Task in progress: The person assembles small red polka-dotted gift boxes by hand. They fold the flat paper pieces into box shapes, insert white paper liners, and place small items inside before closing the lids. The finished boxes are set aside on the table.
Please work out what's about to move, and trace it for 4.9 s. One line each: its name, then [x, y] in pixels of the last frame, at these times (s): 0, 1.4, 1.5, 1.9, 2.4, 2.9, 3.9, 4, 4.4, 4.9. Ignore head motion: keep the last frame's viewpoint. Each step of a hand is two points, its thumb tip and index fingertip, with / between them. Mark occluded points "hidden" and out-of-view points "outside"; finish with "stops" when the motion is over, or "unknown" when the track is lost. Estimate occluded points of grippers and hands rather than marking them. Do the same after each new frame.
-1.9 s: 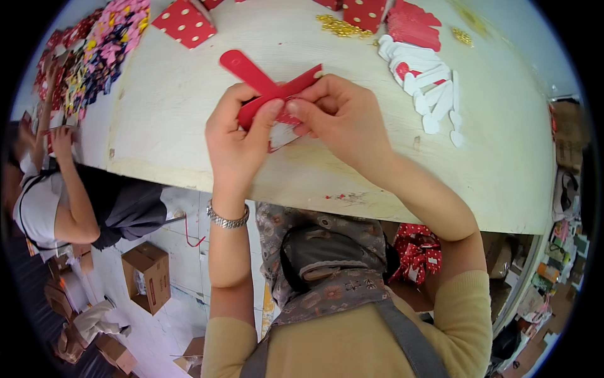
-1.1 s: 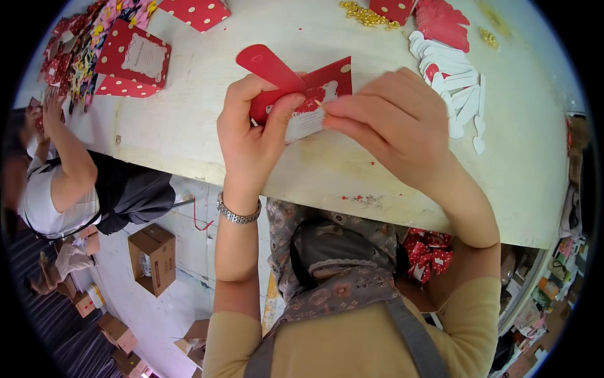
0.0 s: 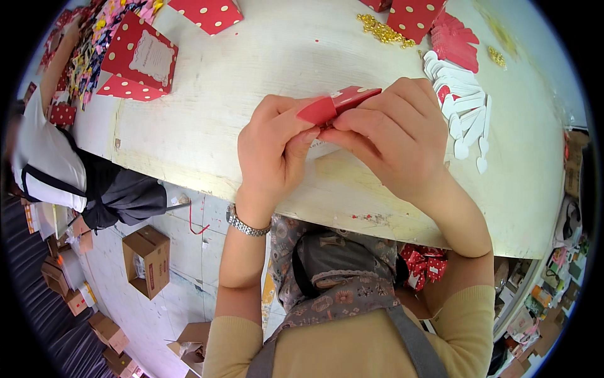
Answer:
red polka-dot gift box: [338, 113] [333, 130] [333, 129] [332, 125] [322, 117] [310, 136] [321, 110] [320, 116] [306, 130] [330, 130]
red paper handle strip: [319, 111] [341, 211] [343, 210] [354, 170] [356, 171] [287, 79] [298, 138] [303, 155] [306, 162] [356, 170]
left hand: [312, 125]/[320, 110] [325, 168]/[322, 146] [326, 167]/[320, 145] [333, 162]/[326, 145] [331, 155]/[314, 147] [277, 104]/[308, 87] [304, 138]/[287, 118] [304, 163]/[299, 143] [303, 164]/[302, 140] [333, 167]/[327, 159]
right hand: [338, 135]/[350, 124] [380, 173]/[364, 158] [380, 166]/[364, 156] [382, 163]/[360, 161] [349, 138]/[351, 118] [319, 141]/[331, 120] [318, 146]/[338, 123] [319, 150]/[337, 125] [325, 157]/[328, 138] [369, 160]/[362, 151]

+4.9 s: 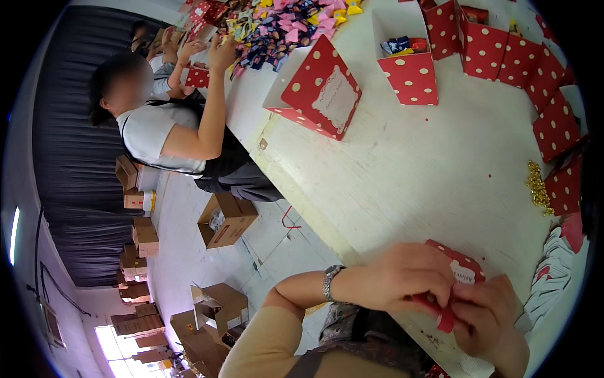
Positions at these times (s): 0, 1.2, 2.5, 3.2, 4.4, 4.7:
red polka-dot gift box: [453, 279] [434, 313] [444, 306] [435, 314] [429, 326] outside
red paper handle strip: [445, 320] [422, 328] [465, 300] [458, 311] [437, 320] outside
left hand: [435, 313]/[436, 302] [421, 322]/[425, 324] [449, 301]/[450, 297] [449, 300]/[451, 295] [427, 311]/[435, 312] [358, 204]/[329, 169]
right hand: [459, 311]/[459, 312] [428, 328]/[440, 328] [465, 301]/[473, 302] [456, 310]/[457, 318] [431, 325]/[440, 325] outside

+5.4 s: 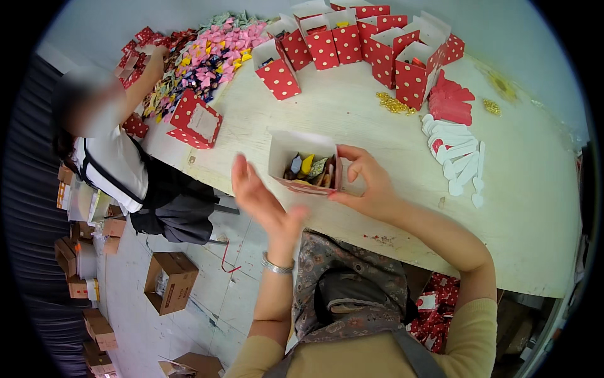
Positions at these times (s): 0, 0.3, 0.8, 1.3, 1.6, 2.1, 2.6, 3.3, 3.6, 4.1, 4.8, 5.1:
red polka-dot gift box: [306, 165] [323, 169] [342, 162] [344, 166] [345, 170] [359, 168] [366, 154] [352, 156] [352, 164] [350, 171] [352, 166] [350, 162]
left hand: [312, 189]/[273, 162] [309, 178]/[295, 164] [315, 142]/[321, 147] [320, 143]/[317, 135] [324, 143]/[317, 128] [333, 149]/[333, 143] [334, 142]/[333, 131] [318, 128]/[323, 129] [327, 140]/[327, 142] [329, 140]/[330, 138] [343, 148]/[328, 132] [341, 156]/[328, 130]
right hand: [332, 200]/[351, 177] [346, 189]/[362, 168] [355, 157]/[363, 146] [362, 150]/[371, 145] [361, 145]/[361, 132] [366, 147]/[367, 140] [371, 136]/[368, 123] [364, 135]/[359, 138] [370, 143]/[361, 142] [361, 146]/[356, 142] [359, 140]/[355, 134] [356, 150]/[366, 113]

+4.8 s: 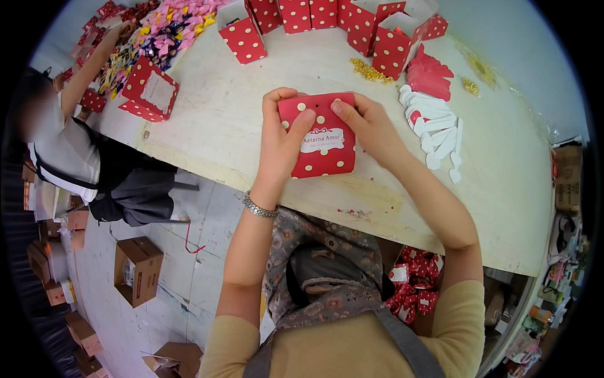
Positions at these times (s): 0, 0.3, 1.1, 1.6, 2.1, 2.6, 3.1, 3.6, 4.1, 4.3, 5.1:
red polka-dot gift box: [319, 135] [320, 131] [316, 131] [337, 117] [323, 124] [318, 135] [319, 140] [309, 122] [315, 130] stops
red paper handle strip: [458, 150] [458, 150] [458, 150] [458, 150] [458, 150] [458, 150] [458, 150] [458, 150] [460, 156] [468, 118] [300, 107]
left hand: [314, 114]/[297, 97] [311, 123]/[297, 95] [295, 105]/[290, 98] [313, 95]/[316, 90] [293, 99]/[302, 99] [293, 102]/[297, 98] [294, 104]/[297, 90] [290, 113]/[284, 106] [298, 111]/[295, 108] [298, 111]/[296, 106] [302, 122]/[298, 114]
right hand: [332, 106]/[327, 100] [329, 117]/[341, 78] [330, 108]/[335, 87] [351, 95]/[351, 97] [337, 101]/[339, 82] [340, 109]/[333, 106] [343, 113]/[334, 112] [316, 173]/[311, 160] [465, 164]/[466, 168] [461, 149]/[458, 149] [325, 125]/[325, 136]

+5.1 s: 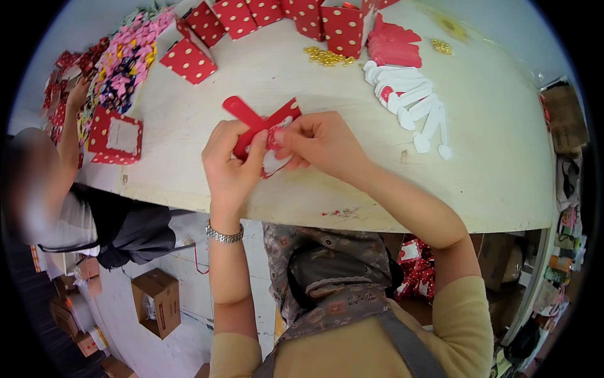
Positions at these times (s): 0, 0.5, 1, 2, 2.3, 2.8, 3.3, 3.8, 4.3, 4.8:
red polka-dot gift box: [272, 140] [274, 138] [268, 139] [271, 138] [272, 140] [267, 141] [252, 143] [264, 130] [259, 137] [264, 140]
red paper handle strip: [253, 119] [247, 117] [256, 120] [256, 110] [266, 114] [236, 115] [242, 137] [249, 146] [257, 153] [258, 154]
small gold split pin: hidden [360, 63] [271, 132] [274, 137] [271, 133] hidden hidden hidden hidden [263, 145]
left hand: [260, 134]/[253, 127] [259, 134]/[248, 128] [261, 134]/[255, 123] [270, 142]/[260, 133] [272, 141]/[259, 132] [230, 134]/[233, 129] [233, 137]/[233, 130] [249, 156]/[241, 142] [254, 162]/[253, 136] [260, 164]/[255, 144]
right hand: [285, 129]/[290, 141] [361, 65]/[362, 63] [282, 141]/[275, 133] [284, 139]/[282, 129] [282, 130]/[281, 119] [269, 142]/[275, 131] [268, 147]/[271, 137] [271, 149]/[275, 136] [275, 151]/[274, 141] [281, 151]/[276, 141]

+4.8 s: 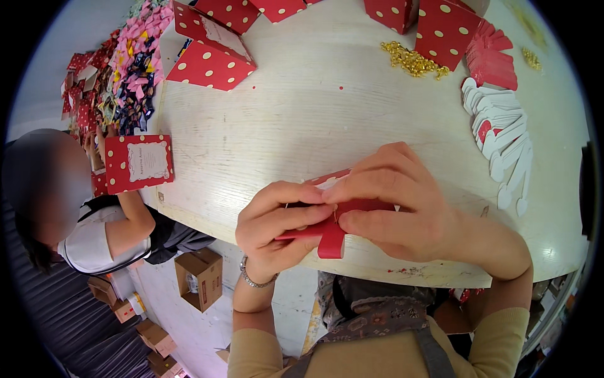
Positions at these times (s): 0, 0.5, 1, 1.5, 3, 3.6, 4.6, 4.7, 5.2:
red polka-dot gift box: [335, 203] [339, 199] [337, 205] [324, 223] hidden hidden hidden hidden hidden
red paper handle strip: [331, 242] [335, 240] [334, 221] [306, 203] hidden hidden hidden hidden hidden
red polka-dot gift box: [139, 163] [139, 163] [139, 163] hidden [276, 210] [355, 193] [356, 195] [354, 195] [355, 203]
left hand: [328, 227]/[323, 209] [334, 224]/[324, 221] [334, 212]/[314, 199] [312, 200]/[301, 187] [288, 263]/[219, 224] [321, 189]/[317, 185] [311, 177]/[303, 147] [306, 173]/[300, 145] [308, 190]/[299, 166]
right hand: [357, 222]/[354, 220] [357, 222]/[358, 221] [354, 212]/[371, 210] [333, 220]/[343, 189] [338, 227]/[357, 199] [375, 188]/[388, 172] [377, 162]/[367, 152] [377, 162]/[371, 158] [375, 178]/[361, 147]

